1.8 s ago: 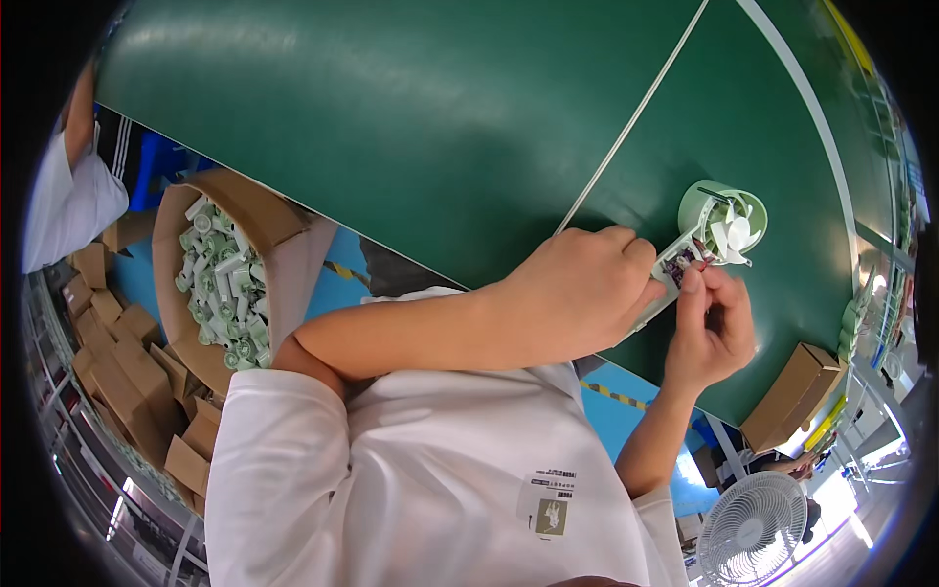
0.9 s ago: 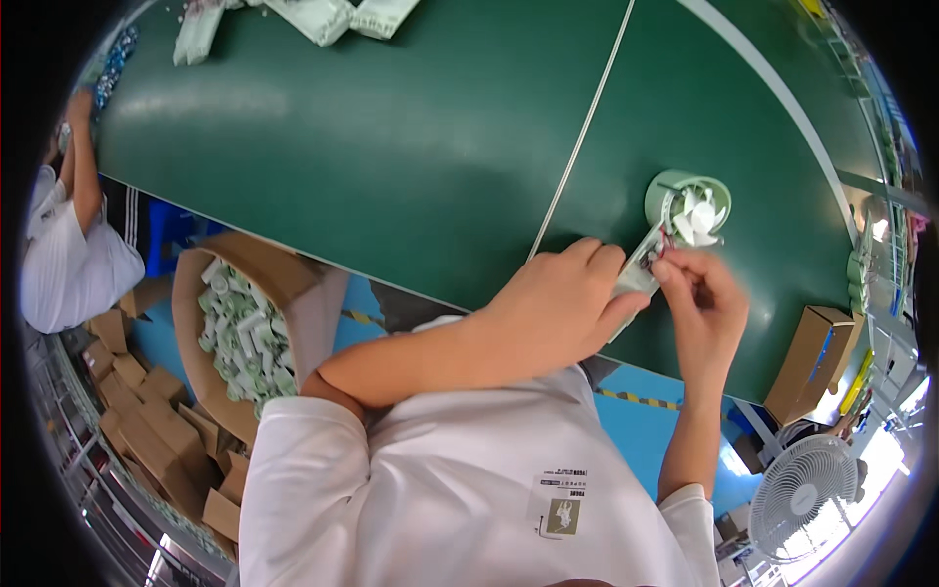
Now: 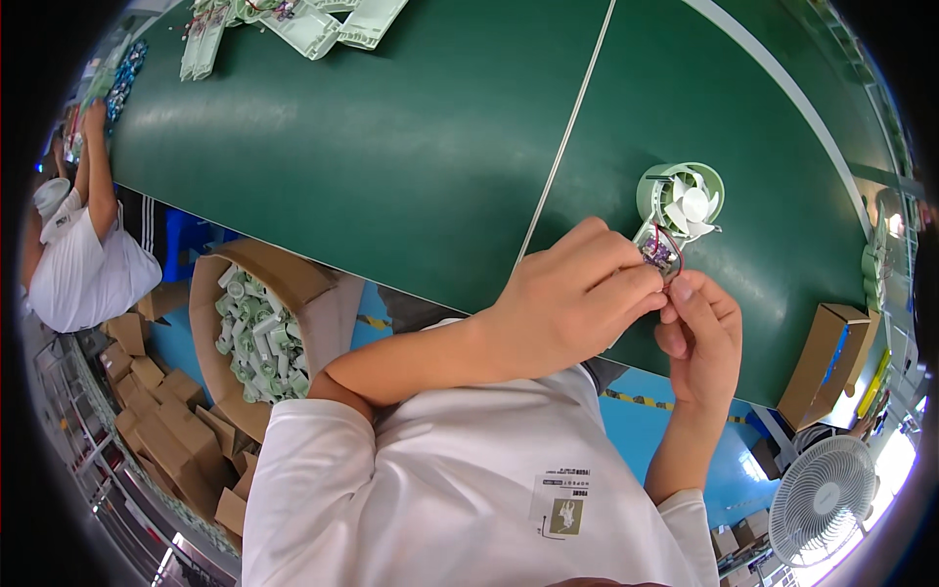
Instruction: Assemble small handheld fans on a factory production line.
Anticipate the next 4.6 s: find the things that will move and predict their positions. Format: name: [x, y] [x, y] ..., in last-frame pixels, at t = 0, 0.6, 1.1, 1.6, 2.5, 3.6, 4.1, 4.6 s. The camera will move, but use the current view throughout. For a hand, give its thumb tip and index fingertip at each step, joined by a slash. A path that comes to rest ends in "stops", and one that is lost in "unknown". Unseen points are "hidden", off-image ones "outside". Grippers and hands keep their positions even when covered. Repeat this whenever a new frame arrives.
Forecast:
left hand: [652, 295]/[654, 279] [652, 300]/[644, 282] [644, 289]/[628, 248] [652, 278]/[617, 273] [648, 283]/[624, 278] [583, 244]/[583, 216] [627, 255]/[608, 228] [669, 314]/[665, 282]
right hand: [681, 280]/[665, 282] [674, 284]/[661, 272] [687, 262]/[682, 262] [695, 257]/[693, 252] [689, 252]/[686, 246] [833, 323]/[843, 328] [838, 317]/[839, 309] [863, 385]/[864, 362]

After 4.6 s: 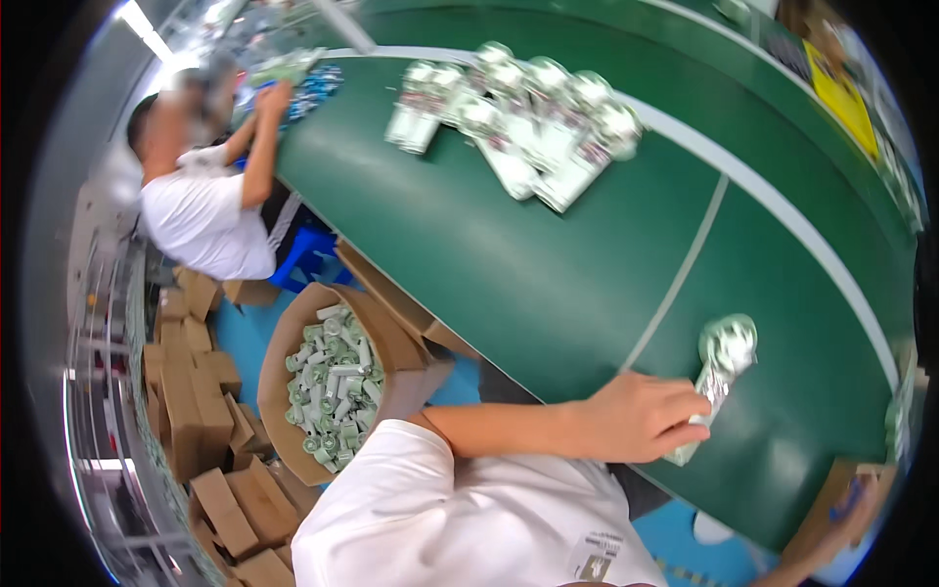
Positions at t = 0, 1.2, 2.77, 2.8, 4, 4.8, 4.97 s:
blue cylindrical battery: hidden [744, 447] [750, 419] [751, 421] [697, 453] [681, 438] [681, 434]
left hand: [699, 434]/[700, 412] [693, 441]/[697, 398] [682, 413]/[685, 389] [681, 413]/[684, 391] [660, 472]/[680, 409] [662, 463]/[685, 408] [664, 454]/[675, 395]
right hand: [861, 498]/[865, 479] [715, 436]/[720, 431] [724, 404]/[731, 399] [722, 404]/[732, 398] [695, 439]/[714, 416] [677, 425]/[719, 407] [674, 425]/[720, 402]

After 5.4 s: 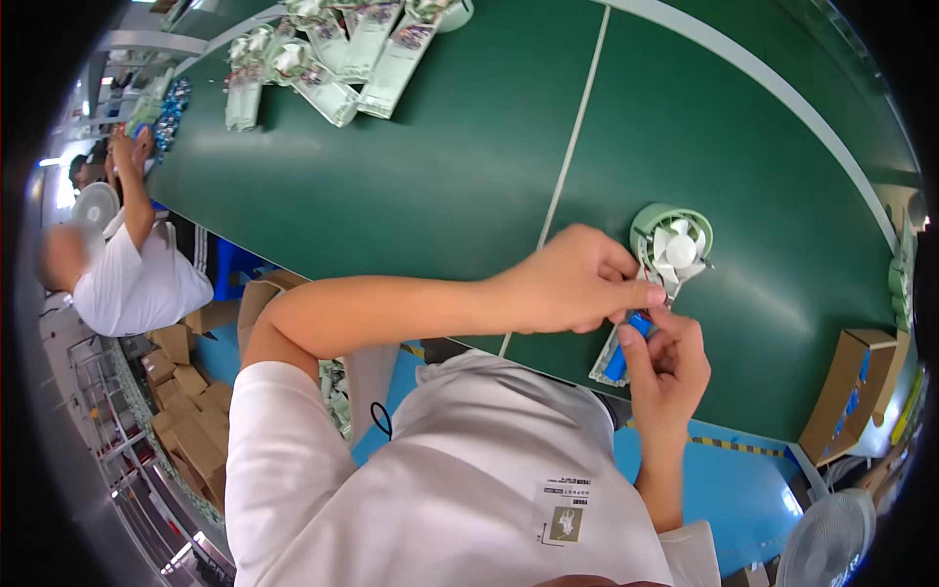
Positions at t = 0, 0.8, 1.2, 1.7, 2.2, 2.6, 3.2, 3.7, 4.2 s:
pale green handheld fan: [650, 292] outside outside outside hidden hidden hidden hidden hidden
blue cylindrical battery: [627, 346] outside outside outside hidden hidden hidden hidden hidden
pale green handheld fan: [408, 47] [416, 36] [420, 31] [574, 187] [653, 300] [666, 301] [664, 311] stops
left hand: [665, 293]/[640, 312] outside [451, 10]/outside [605, 134]/[607, 100] [636, 332]/[642, 281] [655, 347]/[658, 333] [641, 351]/[642, 336] [643, 354]/[625, 319] [640, 354]/[616, 338]
right hand: [624, 333]/[649, 309] [637, 312]/[653, 301] [641, 300]/[651, 296] [647, 305]/[651, 292] [672, 322]/[664, 320] [677, 332]/[664, 332] [670, 334]/[660, 337] [669, 335]/[672, 327] [664, 327]/[674, 322]

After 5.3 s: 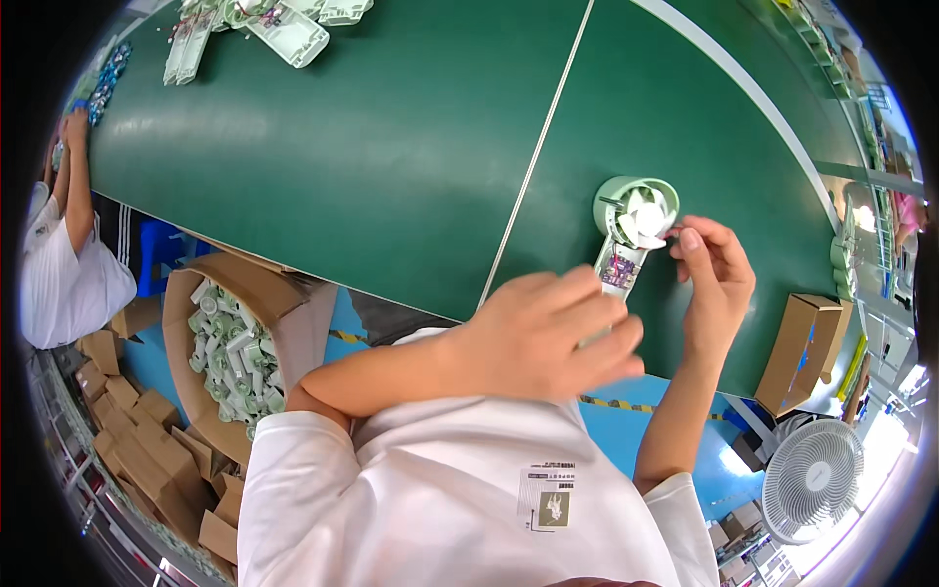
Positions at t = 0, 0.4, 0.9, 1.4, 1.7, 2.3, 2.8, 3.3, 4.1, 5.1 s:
pale green handheld fan: [622, 264] [638, 263] [640, 272] [640, 272] [642, 271] [638, 275] [640, 274] [644, 261] [639, 237] [639, 237]
left hand: [623, 362]/[624, 326] [620, 312]/[630, 278] [632, 355]/[637, 326] [625, 324]/[630, 309] [623, 316]/[629, 307] [626, 316]/[589, 306] [626, 315]/[595, 304] [631, 299]/[604, 286] [541, 236]/[540, 218] [635, 301]/[650, 289]
right hand: [682, 234]/[680, 212] [659, 306]/[662, 302] [654, 324]/[637, 319] [660, 307]/[649, 334] [660, 310]/[648, 313] [662, 294]/[667, 285] [660, 299]/[667, 294] [650, 276]/[643, 269] [807, 317]/[812, 315] [653, 306]/[644, 304]

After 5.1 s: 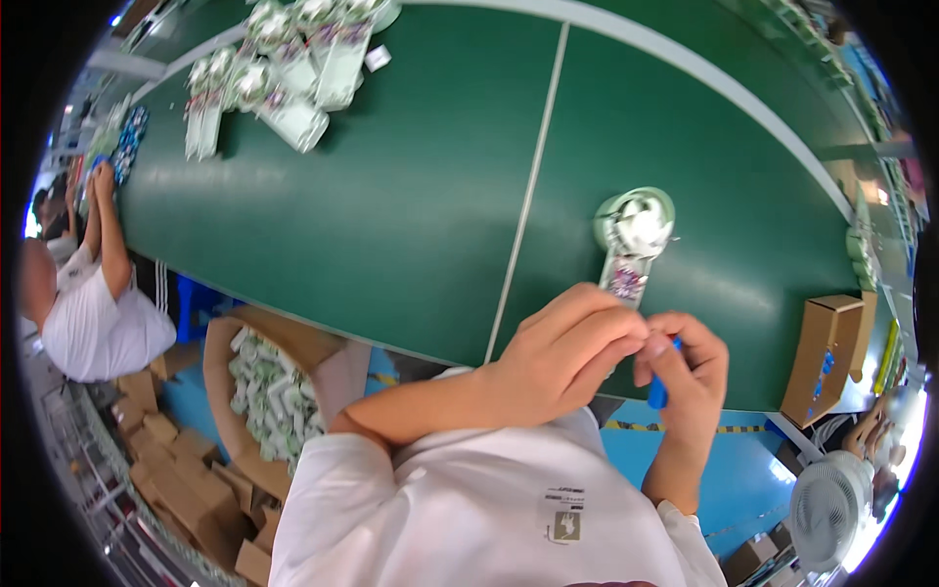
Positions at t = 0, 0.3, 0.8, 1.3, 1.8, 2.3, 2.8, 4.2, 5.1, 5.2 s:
pale green handheld fan: [628, 273] [628, 273] [628, 273] [639, 269] [643, 271] [647, 267] [654, 262] [643, 274] [633, 281] [641, 286]
blue cylindrical battery: [662, 377] [668, 377] [657, 365] [694, 323] [695, 307] [692, 310] [693, 310] [633, 332] [616, 329] [620, 332]
left hand: [627, 336]/[637, 324] [626, 338]/[635, 323] [625, 340]/[622, 330] [635, 324]/[613, 269] [623, 307]/[615, 263] [617, 315]/[610, 270] [628, 307]/[622, 265] [620, 382]/[626, 291] [654, 283]/[637, 296] [656, 276]/[630, 295]
right hand: [647, 338]/[639, 338] [649, 336]/[643, 333] [641, 335]/[638, 325] [674, 299]/[677, 295] [668, 290]/[674, 287] [668, 292]/[671, 286] [667, 291]/[671, 285] [628, 325]/[646, 305] [621, 318]/[637, 292] [628, 325]/[646, 292]

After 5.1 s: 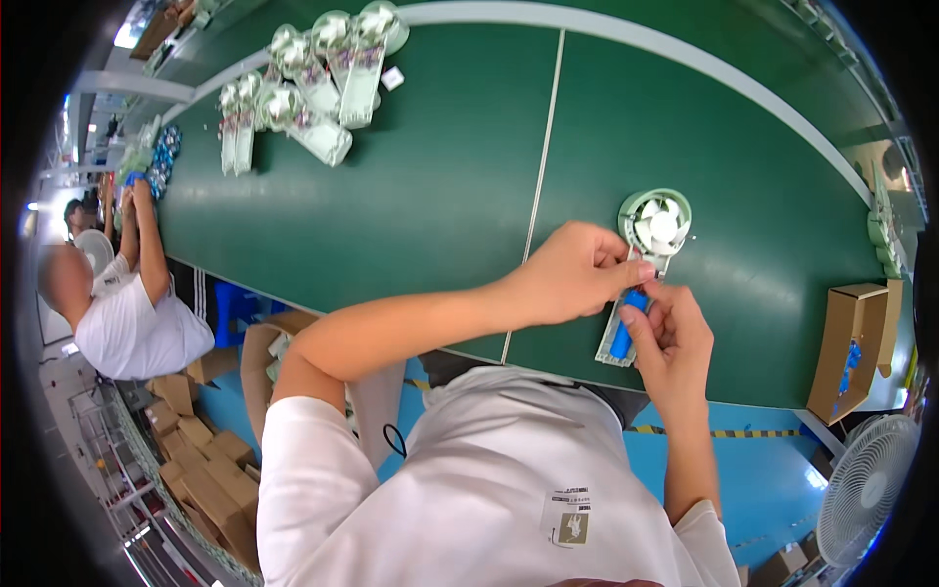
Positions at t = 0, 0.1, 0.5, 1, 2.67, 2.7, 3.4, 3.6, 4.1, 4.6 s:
pale green handheld fan: [640, 276] [649, 281] [603, 22] outside outside outside outside outside hidden hidden
blue cylindrical battery: [627, 324] [633, 327] [610, 41] outside outside outside outside outside hidden hidden
bunch of three pale green fans: [885, 232] [885, 232] [885, 232] [876, 221] [595, 105] [593, 105] [589, 86] stops
pale green handheld fan: [305, 125] [305, 125] hidden hidden [423, 126] [424, 129] [420, 121] [420, 121] [438, 207] [638, 304]
pale green handheld fan: [367, 63] [367, 63] [367, 63] hidden [463, 59] stops
pale green handheld fan: [339, 62] hidden hidden hidden [426, 49] [426, 49] [432, 48] [432, 48] [432, 48] hidden
pale green handheld fan: [308, 73] hidden hidden hidden [394, 70] [393, 73] [400, 79] stops
pale green handheld fan: [245, 125] [245, 125] hidden hidden [284, 115] [282, 117] [292, 106] stops
pale green handheld fan: [229, 129] [229, 129] [229, 129] [229, 129] [229, 129] [229, 129] [267, 111] [262, 117] stops
left hand: [653, 274]/[641, 289] [659, 268]/[636, 289] [612, 0]/[593, 13] outside [408, 47]/[365, 16] [409, 46]/[366, 16] [294, 66]/[275, 66] [313, 48]/[271, 51] [451, 257]/[431, 238] [597, 360]/[599, 315]
right hand: [628, 312]/[642, 286] [637, 319]/[653, 286] [727, 296]/[740, 263] [866, 189]/[889, 217] [682, 158]/[598, 114] [682, 153]/[596, 110] [699, 127]/[646, 68] [717, 133]/[681, 87] [696, 285]/[714, 241] [652, 344]/[650, 335]

